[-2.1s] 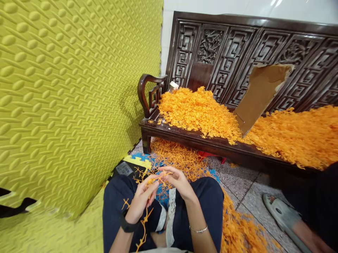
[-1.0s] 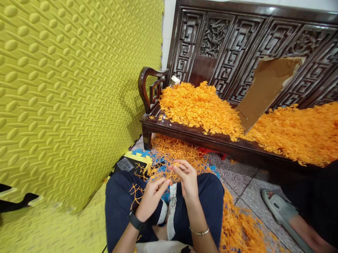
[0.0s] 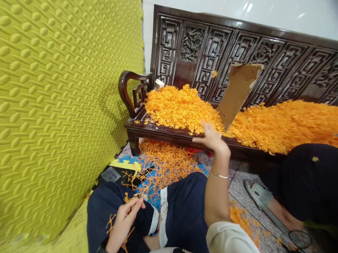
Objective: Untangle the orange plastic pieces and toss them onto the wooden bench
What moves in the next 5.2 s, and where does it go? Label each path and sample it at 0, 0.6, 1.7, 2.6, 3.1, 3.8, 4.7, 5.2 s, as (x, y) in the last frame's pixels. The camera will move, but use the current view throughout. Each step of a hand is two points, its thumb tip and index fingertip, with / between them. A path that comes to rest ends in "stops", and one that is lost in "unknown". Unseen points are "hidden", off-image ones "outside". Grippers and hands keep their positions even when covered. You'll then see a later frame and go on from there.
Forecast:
orange plastic branching stem: (129, 207) (137, 202) (142, 183) (162, 208) (122, 210) (137, 188) (134, 192) (147, 205)
small orange plastic sprig: hidden hidden hidden (190, 170) (222, 104) hidden hidden hidden
left hand: (144, 200)/(144, 210) (141, 181)/(148, 179) (152, 179)/(150, 168) (165, 189)/(169, 196) (139, 197)/(139, 199) (122, 162)/(124, 170) (144, 178)/(141, 176) (156, 196)/(151, 197)

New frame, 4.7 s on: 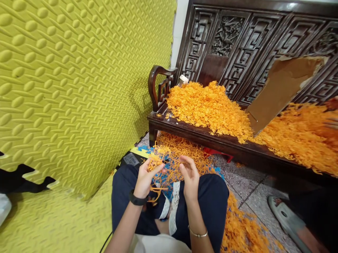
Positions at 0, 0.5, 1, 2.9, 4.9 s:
orange plastic branching stem: (155, 176) (166, 189) (152, 190) (142, 192) (149, 195)
small orange plastic sprig: hidden (196, 161) (244, 85) hidden hidden
left hand: (165, 165)/(162, 164) (175, 184)/(169, 184) (160, 183)/(156, 186) (149, 187)/(144, 192) (160, 189)/(156, 195)
right hand: (178, 165)/(179, 157) (203, 154)/(200, 156) (211, 133)/(237, 114) unknown

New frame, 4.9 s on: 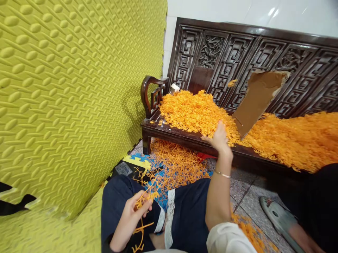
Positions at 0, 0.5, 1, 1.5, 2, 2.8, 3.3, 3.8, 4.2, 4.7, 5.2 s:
orange plastic branching stem: (143, 207) (144, 194) (151, 191) (168, 195) (133, 199) (149, 186) (146, 188) (148, 191) (158, 205) (141, 203) (151, 183)
small orange plastic sprig: hidden hidden (164, 173) (184, 172) (265, 107) hidden hidden hidden hidden hidden hidden
left hand: (154, 200)/(150, 206) (149, 182)/(150, 181) (159, 177)/(161, 176) (176, 186)/(172, 191) (138, 190)/(136, 191) (151, 176)/(152, 172) (149, 176)/(151, 170) (158, 186)/(155, 184) (170, 201)/(163, 205) (152, 202)/(148, 204) (161, 179)/(156, 173)
right hand: (202, 136)/(204, 133) (169, 170)/(166, 169) (165, 179)/(163, 170) (186, 166)/(187, 170) (211, 128)/(219, 119) (155, 179)/(156, 161) (154, 190)/(153, 176) (158, 186)/(155, 183) (191, 173)/(190, 174) (204, 129)/(217, 123) (175, 172)/(172, 169)

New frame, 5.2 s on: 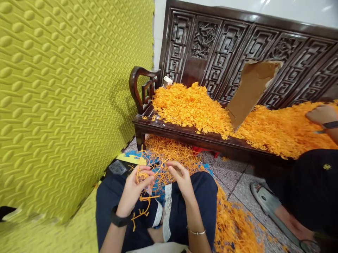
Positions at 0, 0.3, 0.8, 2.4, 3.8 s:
orange plastic branching stem: (145, 181) (155, 179) (154, 179) (129, 196) (151, 137)
left hand: (155, 177)/(149, 171) (164, 183)/(159, 163) (167, 179)/(162, 164) (134, 196)/(132, 185) (160, 139)/(160, 131)
right hand: (170, 168)/(167, 165) (170, 171)/(174, 156) (166, 184)/(164, 172) unknown

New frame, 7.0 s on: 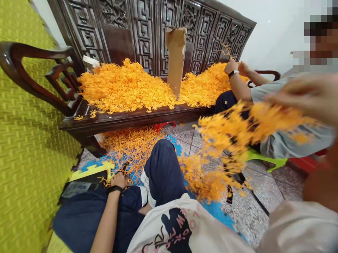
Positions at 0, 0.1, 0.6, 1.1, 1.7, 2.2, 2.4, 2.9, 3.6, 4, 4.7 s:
leafy orange plastic branch: hidden (216, 154) (195, 162) (191, 160) (194, 146) (171, 159) (166, 160) (144, 162) (131, 170) (129, 157) (40, 99)

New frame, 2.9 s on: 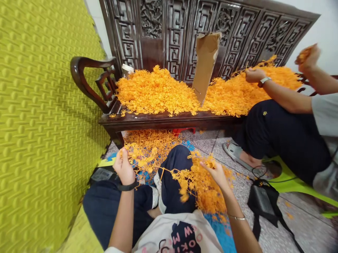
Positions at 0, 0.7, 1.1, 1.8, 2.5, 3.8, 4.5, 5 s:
leafy orange plastic branch: (161, 165) (148, 170) (149, 158) (93, 101) (162, 122) (151, 138) (145, 158) (129, 189)
left hand: (127, 150)/(130, 148) (114, 149)/(114, 147) (102, 128)/(102, 128) (20, 83)/(24, 56) (154, 95)/(154, 95) (118, 133)/(119, 129) (148, 155)/(140, 141) (153, 169)/(153, 163)
right hand: (201, 163)/(202, 165) (181, 179)/(182, 174) (185, 180)/(188, 181) (206, 182)/(204, 182) (205, 169)/(215, 155) (174, 108)/(178, 103) (140, 154)/(131, 128) (152, 166)/(143, 160)

